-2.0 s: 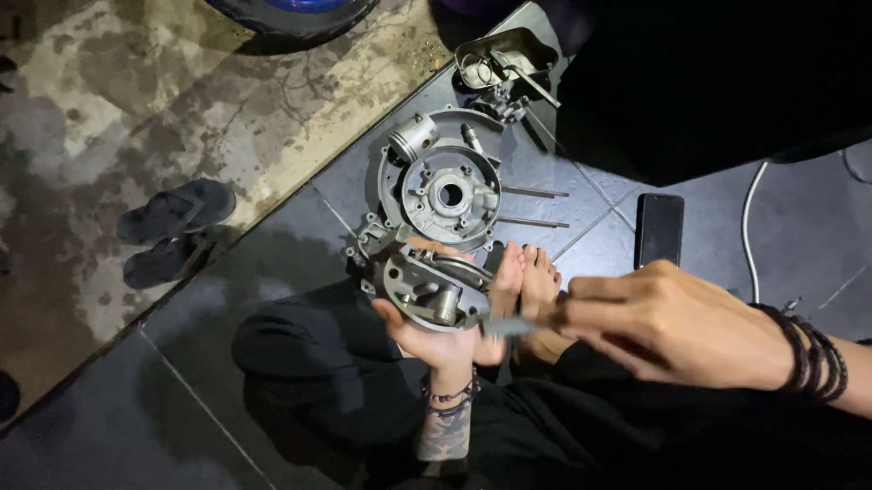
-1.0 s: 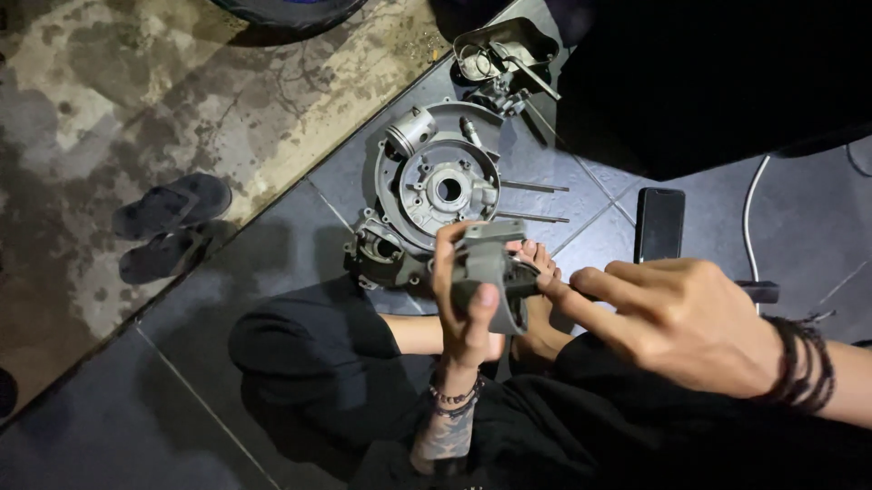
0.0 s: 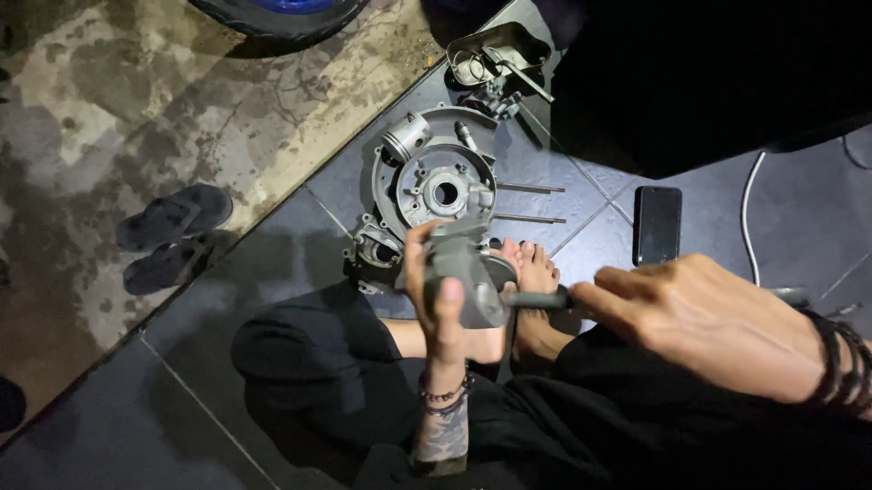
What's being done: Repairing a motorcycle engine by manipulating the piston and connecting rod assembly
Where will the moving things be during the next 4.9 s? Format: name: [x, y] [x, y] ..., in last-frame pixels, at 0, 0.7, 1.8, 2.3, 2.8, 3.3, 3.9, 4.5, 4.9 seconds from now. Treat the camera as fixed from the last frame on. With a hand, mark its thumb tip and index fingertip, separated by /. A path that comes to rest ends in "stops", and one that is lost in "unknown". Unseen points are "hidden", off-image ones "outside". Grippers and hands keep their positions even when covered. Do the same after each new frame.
grey metal engine housing with round plate: [465, 278] [477, 292] [441, 269] [461, 345] [454, 431] [442, 341] [414, 339] [403, 322] [409, 332]
black-handled wire brush: [586, 299] [557, 296] [652, 222] [604, 386] [530, 424] [527, 364] [489, 371] [482, 341] [472, 351]
left hand: [454, 284]/[445, 230] [452, 306]/[452, 242] [395, 280]/[426, 225] [417, 340]/[463, 267] [422, 449]/[454, 333] [420, 354]/[438, 253] [402, 349]/[428, 260] [403, 317]/[408, 240] [437, 355]/[426, 254]
right hand: [612, 305]/[576, 295] [568, 313]/[561, 311] [694, 256]/[651, 219] [639, 415]/[621, 368] [538, 437]/[531, 410] [530, 375]/[520, 357] [506, 381]/[505, 368] [491, 353]/[480, 339] [479, 347]/[461, 345]

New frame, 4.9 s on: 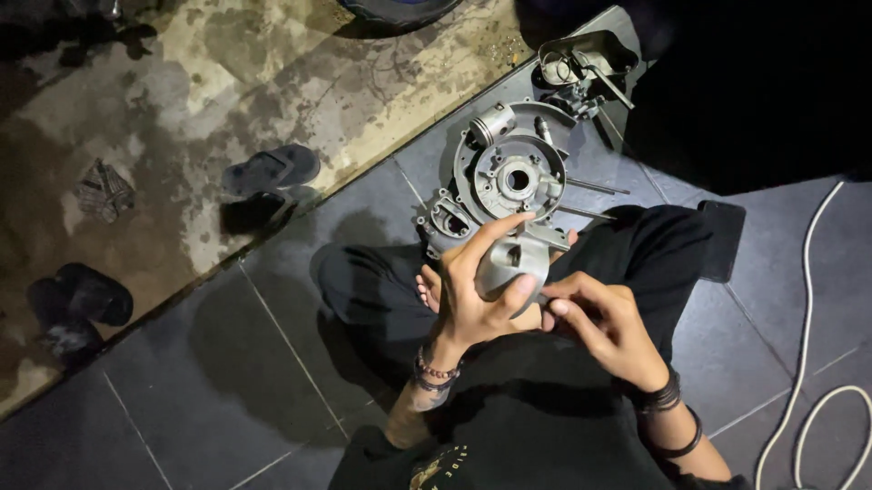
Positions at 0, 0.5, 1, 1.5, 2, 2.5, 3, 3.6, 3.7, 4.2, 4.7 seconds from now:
grey metal engine housing with round plate: [516, 268] [530, 271] [478, 262] [526, 297] [514, 297] [525, 309] [536, 308] [542, 308] [546, 303] [551, 300] [557, 296]
black-handled wire brush: [548, 302] [559, 338] [620, 280] [588, 287] [600, 282] [617, 272] [621, 263] [652, 258] [643, 281] [619, 288] [611, 295]
left hand: [540, 284]/[535, 214] [550, 303]/[554, 229] [499, 288]/[496, 215] [553, 314]/[539, 253] [552, 321]/[528, 249] [558, 327]/[550, 265] [567, 326]/[562, 271] [574, 328]/[562, 269] [578, 325]/[563, 264] [583, 321]/[571, 257] [584, 316]/[574, 256]
right hand: [554, 299]/[539, 296] [548, 313]/[531, 316] [631, 286]/[618, 282] [584, 293]/[580, 282] [610, 288]/[605, 278] [588, 297]/[604, 266] [594, 302]/[614, 269] [618, 278]/[640, 251] [611, 305]/[629, 270] [590, 316]/[613, 283] [589, 314]/[611, 281]

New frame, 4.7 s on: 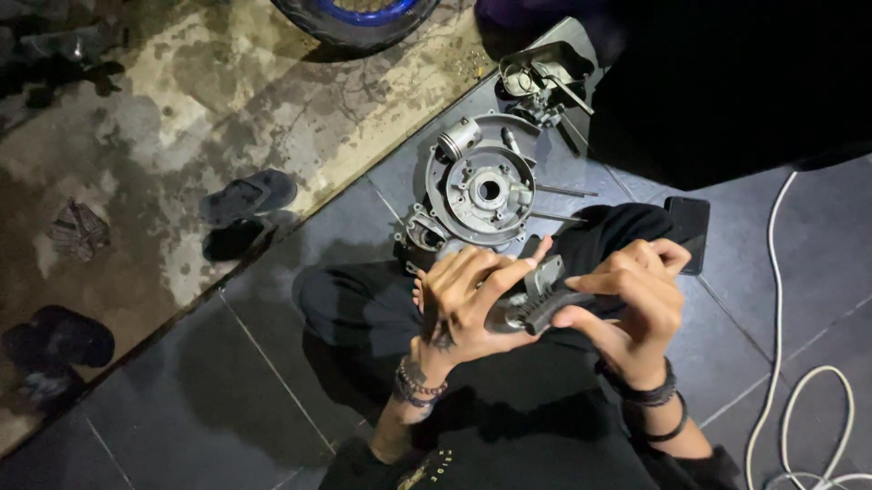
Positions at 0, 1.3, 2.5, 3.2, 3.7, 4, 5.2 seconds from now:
grey metal engine housing with round plate: [520, 302] [473, 271] [485, 269] [471, 266] [483, 269] [466, 265] [478, 266]
black-handled wire brush: [572, 297] [530, 313] [523, 306] [519, 308] [523, 300] [559, 287] [526, 274]
left hand: [548, 319]/[532, 263] [450, 271]/[468, 221] [443, 251]/[462, 229] [433, 245]/[430, 234] [458, 248]/[450, 228] [442, 259]/[460, 216] [433, 221]/[441, 236]
right hand: [552, 317]/[572, 283] [506, 331]/[528, 306] [524, 315]/[532, 317] [522, 309]/[529, 314] [523, 303]/[530, 304] [561, 298]/[558, 291] [516, 293]/[517, 297]

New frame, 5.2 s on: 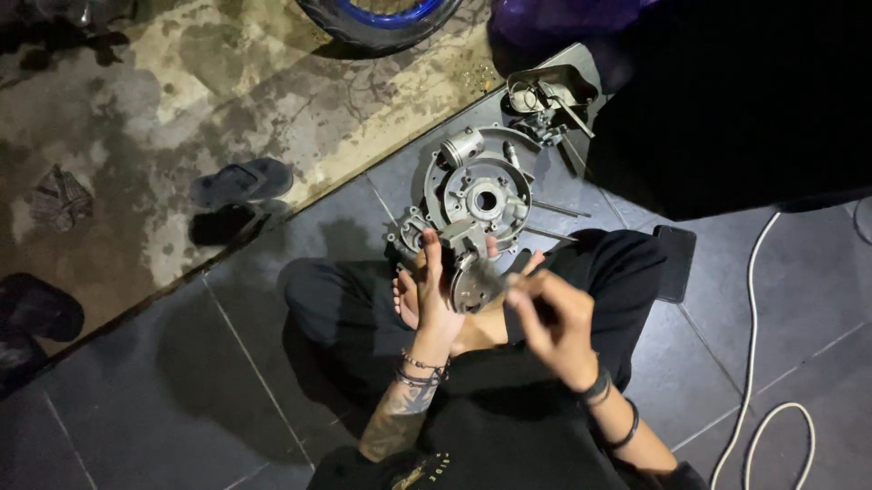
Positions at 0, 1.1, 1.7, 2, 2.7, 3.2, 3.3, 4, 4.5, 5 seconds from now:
grey metal engine housing with round plate: [470, 272] [460, 278] [459, 289] [457, 289] [447, 284] [454, 289] [458, 296] [470, 294] [479, 290] [467, 293]
black-handled wire brush: [518, 283] [493, 315] [501, 305] [506, 299] [507, 314] [511, 308] [513, 313] [509, 324] [521, 300] [504, 323]
left hand: [430, 222]/[436, 239] [409, 240]/[446, 240] [424, 245]/[462, 238] [414, 255]/[454, 240] [391, 250]/[441, 232] [408, 263]/[457, 243] [407, 262]/[455, 242] [421, 254]/[416, 263] [437, 251]/[479, 247] [423, 250]/[467, 244]
right hand: [506, 301]/[507, 305] [492, 309]/[497, 319] [496, 316]/[497, 310] [505, 312]/[505, 304] [507, 322]/[510, 317] [512, 320]/[515, 315] [512, 321]/[521, 321] [502, 324]/[506, 320] [510, 320]/[514, 324] [502, 327]/[504, 327]

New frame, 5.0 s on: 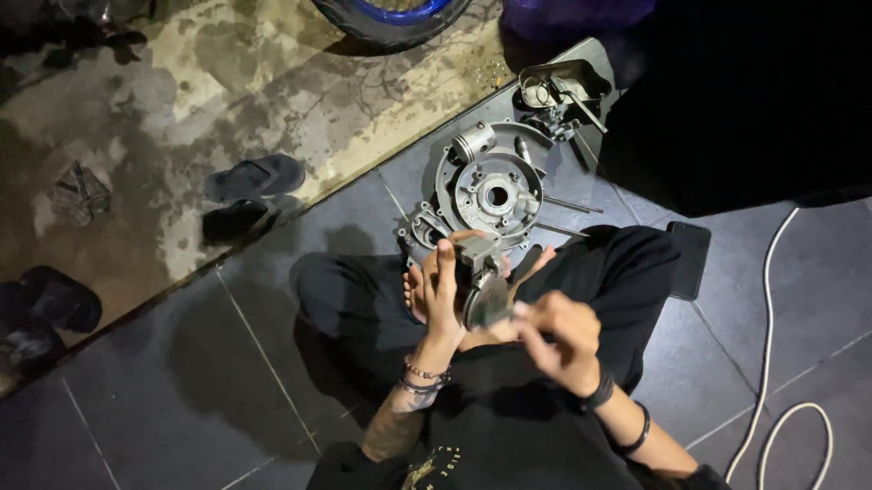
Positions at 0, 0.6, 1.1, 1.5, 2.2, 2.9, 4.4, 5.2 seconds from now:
grey metal engine housing with round plate: [481, 282] [481, 278] [477, 278] [484, 279] [499, 278] [498, 274] [508, 275] [499, 273]
black-handled wire brush: [518, 312] [526, 288] [520, 303] [534, 289] [534, 307] [547, 289] [556, 307] [555, 287]
left hand: [437, 239]/[481, 233] [442, 238]/[480, 232] [449, 229]/[491, 223] [446, 241]/[485, 237] [461, 238]/[493, 235] [456, 237]/[491, 235] [467, 230]/[499, 233] [460, 228]/[495, 231]
right hand: [516, 316]/[518, 316] [522, 307]/[521, 302] [517, 307]/[515, 300] [526, 303]/[526, 298] [534, 310]/[534, 302] [541, 304]/[535, 298] [548, 305]/[549, 300] [546, 299]/[539, 289]

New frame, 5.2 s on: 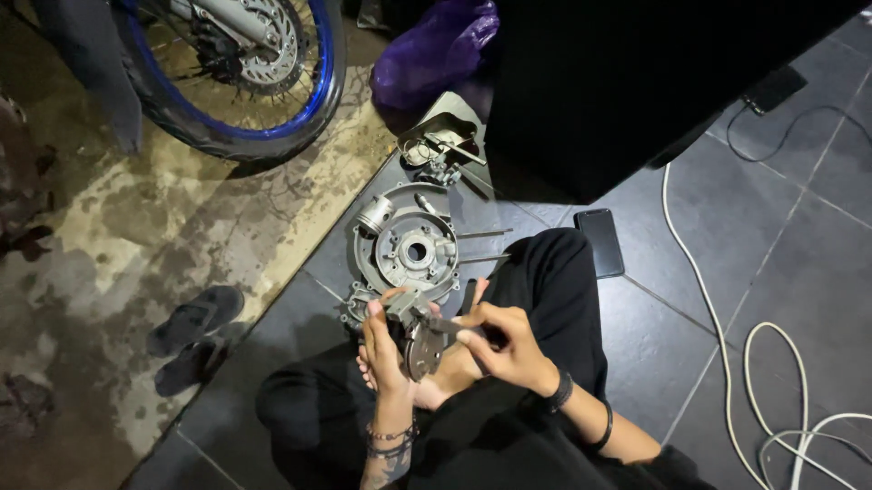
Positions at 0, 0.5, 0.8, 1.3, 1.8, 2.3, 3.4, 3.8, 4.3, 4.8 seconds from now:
grey metal engine housing with round plate: [416, 333] [407, 331] [398, 326] [345, 334] [393, 293] [414, 258] [417, 230] stops
black-handled wire brush: [463, 328] [452, 369] [466, 313] [480, 277] [527, 264] [509, 262] [511, 274] [513, 272] [511, 273] [509, 283]
left hand: [370, 306]/[406, 294] [364, 306]/[400, 292] [354, 295]/[379, 300] [325, 319]/[353, 292] [385, 284]/[387, 284] [409, 260]/[394, 243] [445, 147]/[449, 144] [442, 147]/[441, 153] [436, 155]/[436, 160] [432, 152]/[437, 153]
right hand: [458, 343]/[452, 335] [445, 370]/[443, 360] [457, 320]/[453, 312] [484, 277]/[482, 269] [530, 250]/[512, 253] [522, 258]/[495, 261] [528, 267]/[497, 282] [528, 265]/[500, 282] [527, 266]/[496, 281] [525, 278]/[486, 292]

